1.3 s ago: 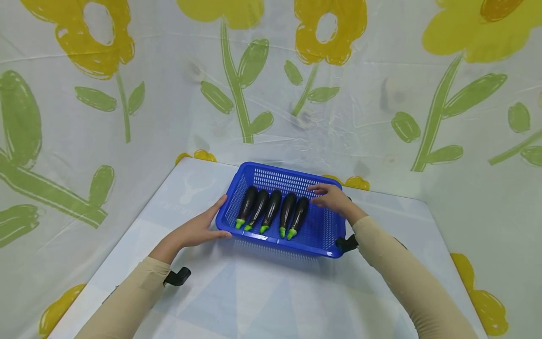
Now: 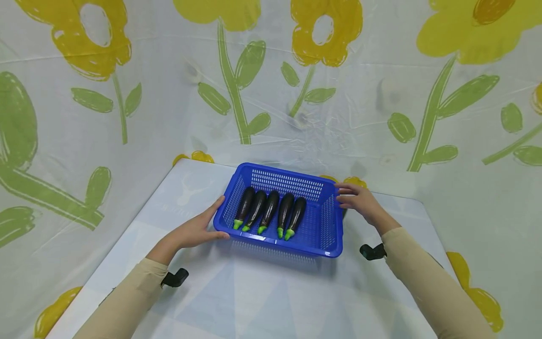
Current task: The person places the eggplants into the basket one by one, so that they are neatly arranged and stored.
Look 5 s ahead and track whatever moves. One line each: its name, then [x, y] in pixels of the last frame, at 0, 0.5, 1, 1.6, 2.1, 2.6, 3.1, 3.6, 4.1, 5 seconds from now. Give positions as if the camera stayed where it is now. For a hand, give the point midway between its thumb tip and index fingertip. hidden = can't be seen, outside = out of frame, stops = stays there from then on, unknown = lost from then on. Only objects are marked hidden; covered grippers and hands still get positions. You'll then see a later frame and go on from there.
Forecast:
right hand: [336, 192] [348, 196] [350, 203] [344, 203] [342, 202] [342, 203] [342, 203] [343, 203] [345, 203] [349, 193]

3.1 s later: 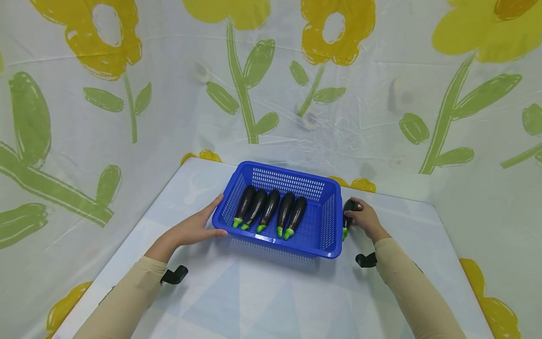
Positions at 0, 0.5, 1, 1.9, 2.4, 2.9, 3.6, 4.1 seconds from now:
dark purple eggplant with green stem: [349, 215] [349, 216] [351, 218] [355, 209] [348, 203] [329, 201] [310, 206] [310, 211]
right hand: [349, 205] [350, 205] [352, 205] [356, 195] [349, 188] [329, 186] [308, 191] [307, 198]

